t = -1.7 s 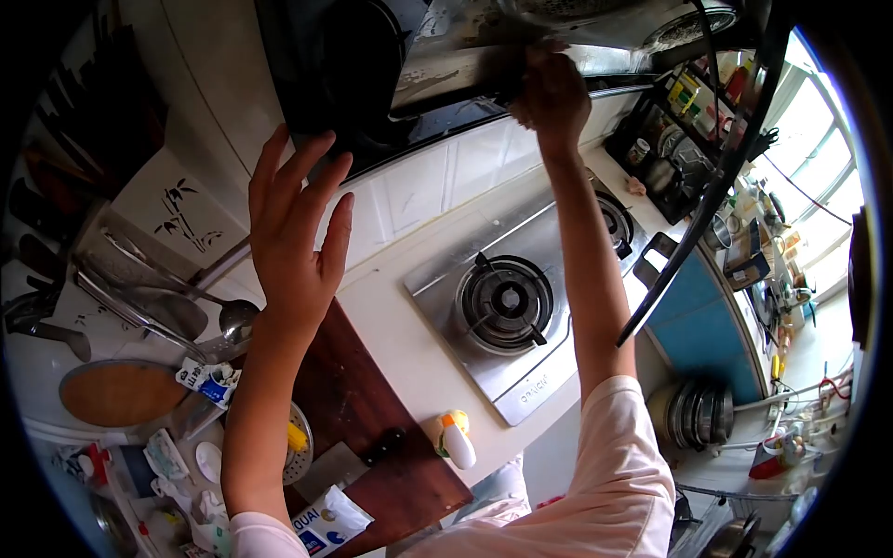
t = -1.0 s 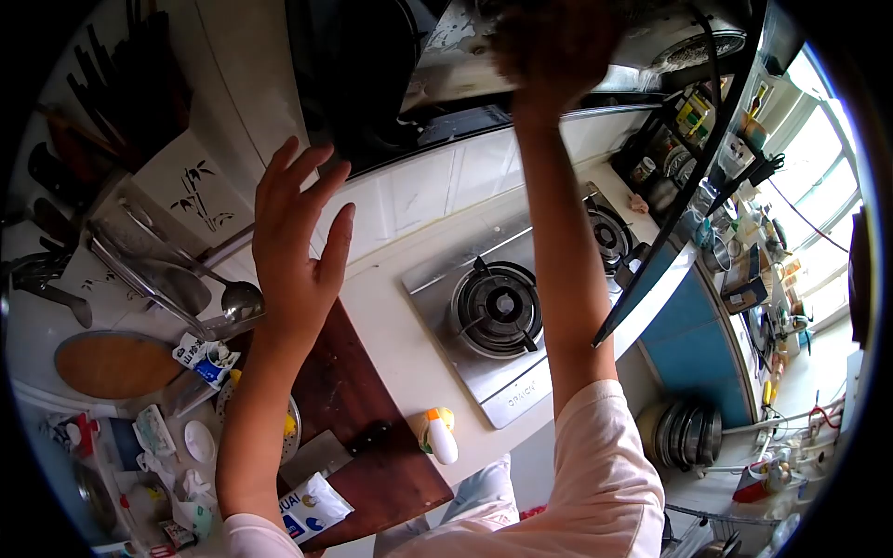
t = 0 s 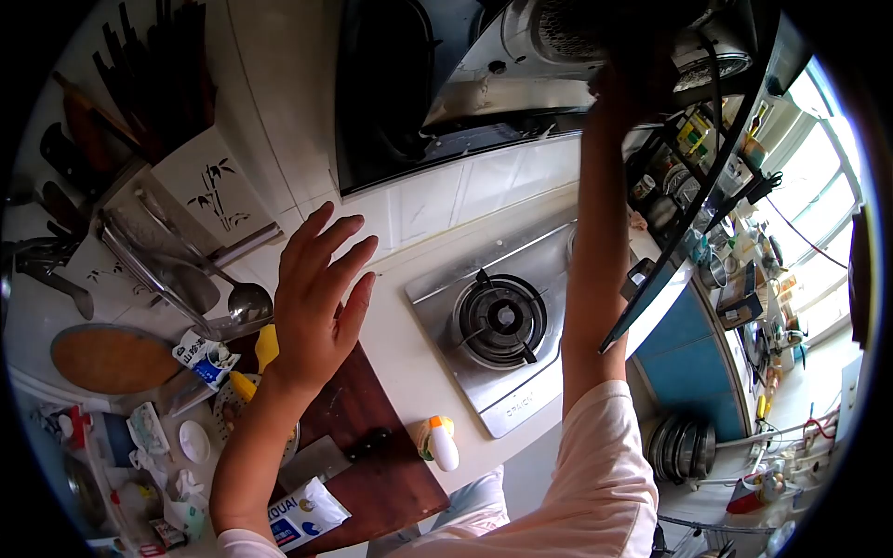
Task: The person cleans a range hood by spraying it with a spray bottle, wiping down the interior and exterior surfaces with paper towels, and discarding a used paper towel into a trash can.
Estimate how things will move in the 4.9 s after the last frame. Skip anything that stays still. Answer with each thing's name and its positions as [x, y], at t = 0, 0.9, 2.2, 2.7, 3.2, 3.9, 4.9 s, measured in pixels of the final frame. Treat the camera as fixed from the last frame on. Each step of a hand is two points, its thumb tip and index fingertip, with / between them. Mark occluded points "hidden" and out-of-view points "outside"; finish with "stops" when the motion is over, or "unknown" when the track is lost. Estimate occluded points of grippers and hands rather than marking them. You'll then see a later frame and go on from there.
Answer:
crumpled soiled paper towel: [614, 73] hidden [481, 95] [610, 92] [525, 107] [450, 271] [519, 161]
left hand: [367, 275]/[373, 246] [406, 290]/[421, 258] [415, 315]/[426, 286] [426, 327]/[440, 299] [434, 292]/[436, 256] [438, 257]/[452, 253] [381, 345]/[379, 317]
right hand: [629, 56]/[641, 52] [668, 37]/[680, 25] [446, 128]/[439, 117] [602, 95]/[603, 87] [535, 110]/[521, 101] [471, 291]/[456, 262] [532, 155]/[539, 149]

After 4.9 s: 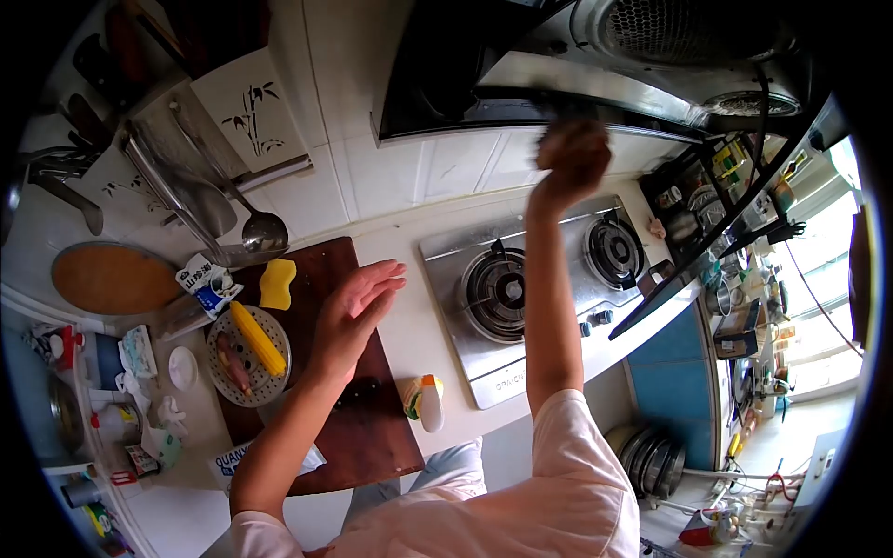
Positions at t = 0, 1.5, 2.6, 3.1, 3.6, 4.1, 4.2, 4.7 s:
crumpled soiled paper towel: [561, 141] [700, 91] [718, 65] [706, 30] hidden hidden hidden hidden
left hand: [395, 292]/[396, 265] [409, 310]/[410, 280] [380, 354]/[380, 320] [372, 352]/[371, 318] [340, 361]/[337, 321] [362, 359]/[361, 314] [356, 366]/[355, 321] [370, 395]/[361, 328]
right hand: [575, 138]/[583, 134] [688, 78]/[705, 69] [683, 53]/[701, 49] [680, 38]/[698, 28] unknown

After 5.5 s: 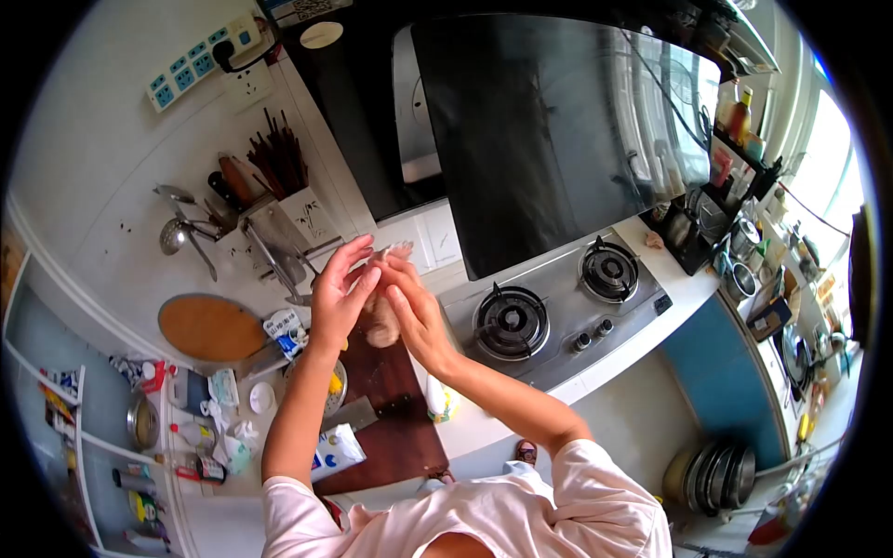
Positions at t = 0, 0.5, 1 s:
crumpled soiled paper towel: [386, 293] [473, 187] [489, 66]
left hand: [377, 271]/[367, 237] [452, 215]/[425, 186] [480, 64]/[481, 27]
right hand: [391, 287]/[379, 265] [557, 129]/[538, 116] [542, 70]/[545, 27]

